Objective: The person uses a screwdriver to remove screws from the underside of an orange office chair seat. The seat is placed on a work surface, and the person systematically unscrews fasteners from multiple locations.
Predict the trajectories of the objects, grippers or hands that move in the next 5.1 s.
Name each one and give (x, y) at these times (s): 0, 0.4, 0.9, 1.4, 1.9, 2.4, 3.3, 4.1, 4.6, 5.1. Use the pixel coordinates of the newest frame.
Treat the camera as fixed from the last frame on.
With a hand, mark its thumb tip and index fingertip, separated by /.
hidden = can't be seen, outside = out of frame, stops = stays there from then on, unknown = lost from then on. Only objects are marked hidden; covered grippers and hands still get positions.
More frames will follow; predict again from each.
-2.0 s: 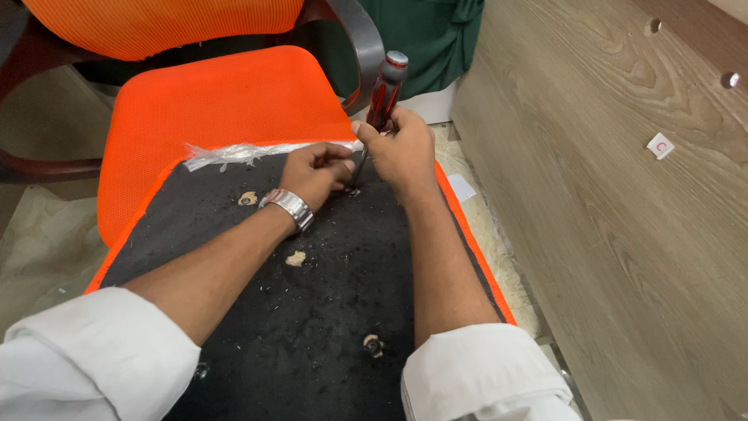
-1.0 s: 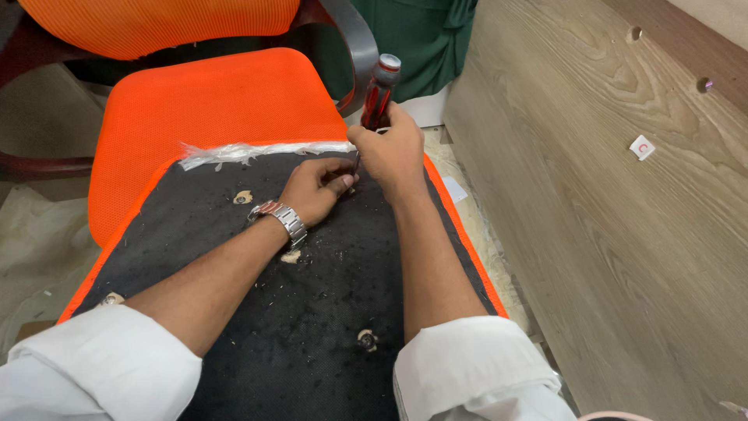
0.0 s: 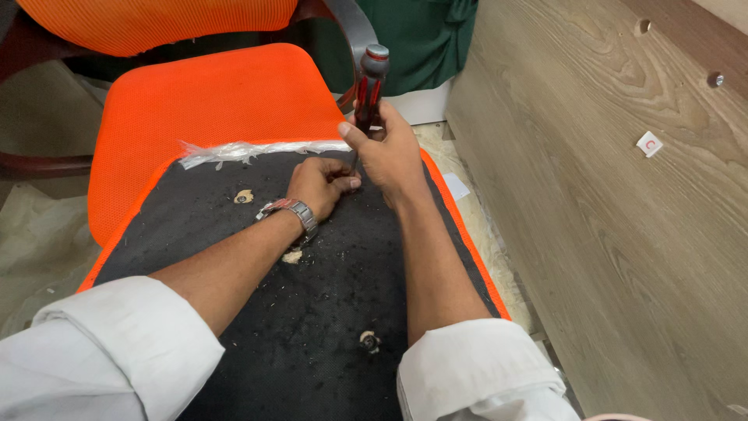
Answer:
right hand: (343, 130)/(353, 118) (348, 125)/(355, 99) (350, 121)/(353, 100) (354, 127)/(359, 108) (340, 134)/(351, 115) (337, 118)/(356, 119) (338, 123)/(361, 119) (342, 126)/(348, 105) (342, 123)/(361, 110) (343, 125)/(359, 117)

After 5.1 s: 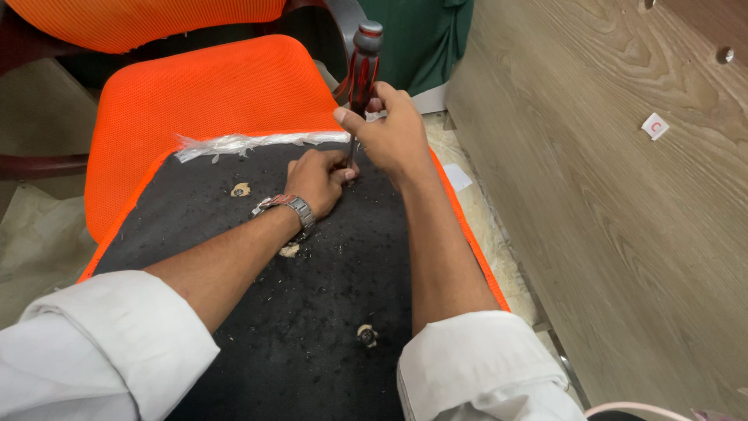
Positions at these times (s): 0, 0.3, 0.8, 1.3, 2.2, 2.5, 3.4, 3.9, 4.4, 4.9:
left hand: (353, 169)/(353, 174) (353, 175)/(350, 167) (355, 179)/(353, 166) (358, 176)/(354, 173) (358, 177)/(352, 171) (357, 185)/(337, 182) (355, 183)/(342, 176) (356, 184)/(339, 182) (356, 181)/(340, 175) (358, 177)/(351, 174)
right hand: (339, 115)/(355, 107) (350, 115)/(362, 94) (345, 120)/(347, 84) (342, 117)/(347, 87) (343, 111)/(354, 87) (340, 108)/(363, 96) (341, 109)/(359, 93) (341, 111)/(357, 102) (341, 114)/(355, 99) (347, 111)/(362, 93)

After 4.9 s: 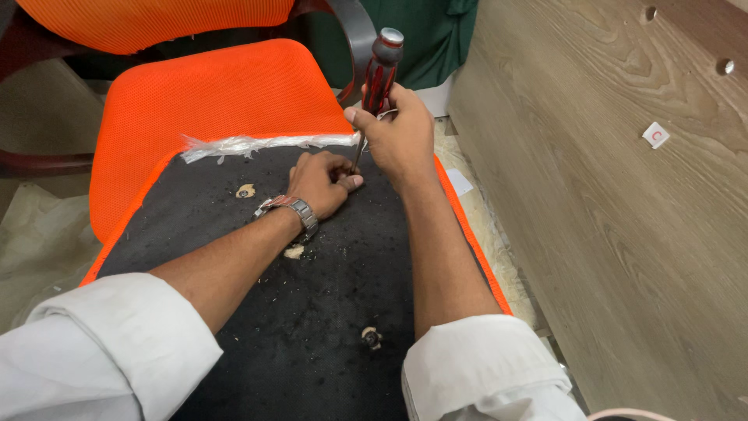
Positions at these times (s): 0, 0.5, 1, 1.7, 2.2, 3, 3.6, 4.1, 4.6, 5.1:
right hand: (352, 116)/(367, 99) (346, 119)/(365, 97) (354, 120)/(371, 99) (359, 112)/(363, 86) (359, 109)/(371, 85) (352, 110)/(359, 76) (355, 111)/(365, 93) (361, 111)/(370, 90) (357, 119)/(367, 91) (348, 116)/(351, 91)

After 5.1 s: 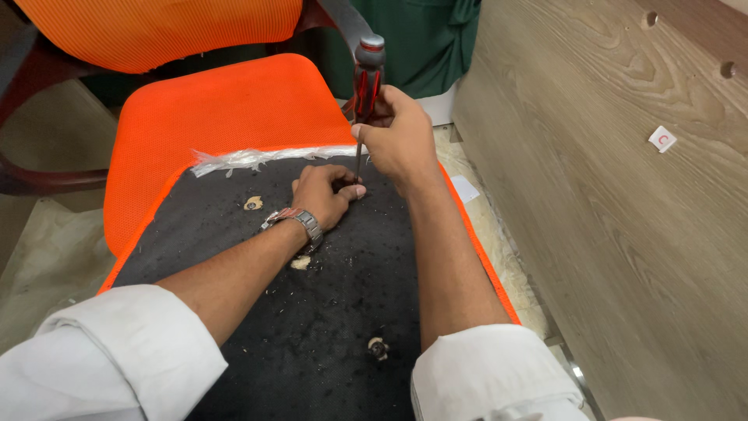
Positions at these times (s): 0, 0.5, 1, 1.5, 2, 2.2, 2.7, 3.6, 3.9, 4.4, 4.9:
red-handled screwdriver: (363, 104) (376, 105) (374, 101) (376, 104) (374, 102) (366, 103) (376, 105) stops
right hand: (351, 125)/(354, 101) (359, 124)/(363, 92) (362, 129)/(364, 91) (352, 117)/(361, 98) (357, 114)/(363, 87) (354, 120)/(366, 98) (352, 123)/(371, 107) (359, 122)/(368, 104) (355, 119)/(364, 100) (363, 115)/(368, 98) (365, 118)/(373, 96)

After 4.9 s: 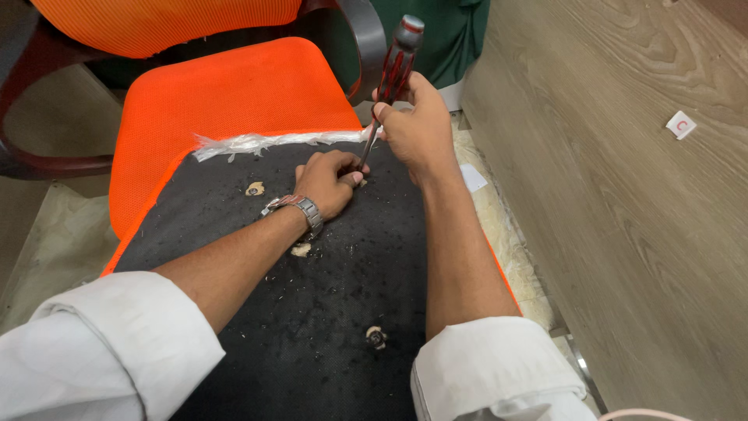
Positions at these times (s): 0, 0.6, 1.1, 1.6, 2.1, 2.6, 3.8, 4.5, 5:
red-handled screwdriver: (388, 90) (381, 90) (380, 93) (371, 91) (380, 96) (374, 93) stops
right hand: (372, 105)/(379, 82) (360, 110)/(369, 89) (358, 110)/(375, 96) (356, 119)/(362, 93) (353, 119)/(372, 97) (358, 119)/(368, 102) (356, 106)/(375, 91) (358, 110)/(366, 77) (354, 113)/(361, 84)

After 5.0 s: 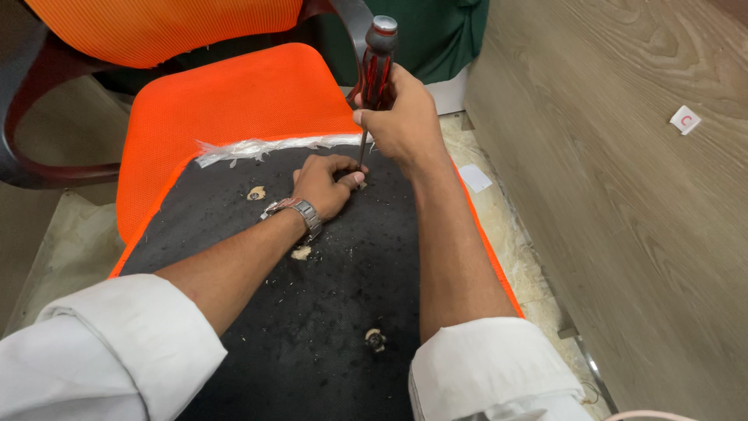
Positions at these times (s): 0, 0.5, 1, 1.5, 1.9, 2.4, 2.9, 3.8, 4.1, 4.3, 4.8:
red-handled screwdriver: (372, 92) (373, 86) (375, 87) (379, 87) (381, 88) (337, 75) (254, 74) (282, 53) (276, 58) (281, 54) (273, 57)
left hand: (362, 175)/(363, 173) (364, 175)/(363, 172) (365, 174)/(363, 172) (364, 173)/(360, 170) (361, 174)/(358, 168) (334, 163)/(337, 159) (293, 158)/(286, 160) (287, 149)/(278, 142) (289, 148)/(288, 141) (287, 146)/(287, 139) (288, 151)/(286, 146)
right hand: (351, 114)/(358, 85) (358, 110)/(362, 89) (362, 110)/(368, 94) (365, 112)/(370, 83) (364, 109)/(373, 85) (315, 92)/(338, 77) (246, 98)/(261, 70) (275, 71)/(283, 40) (256, 73)/(272, 56) (261, 70)/(279, 57) (269, 77)/(268, 41)

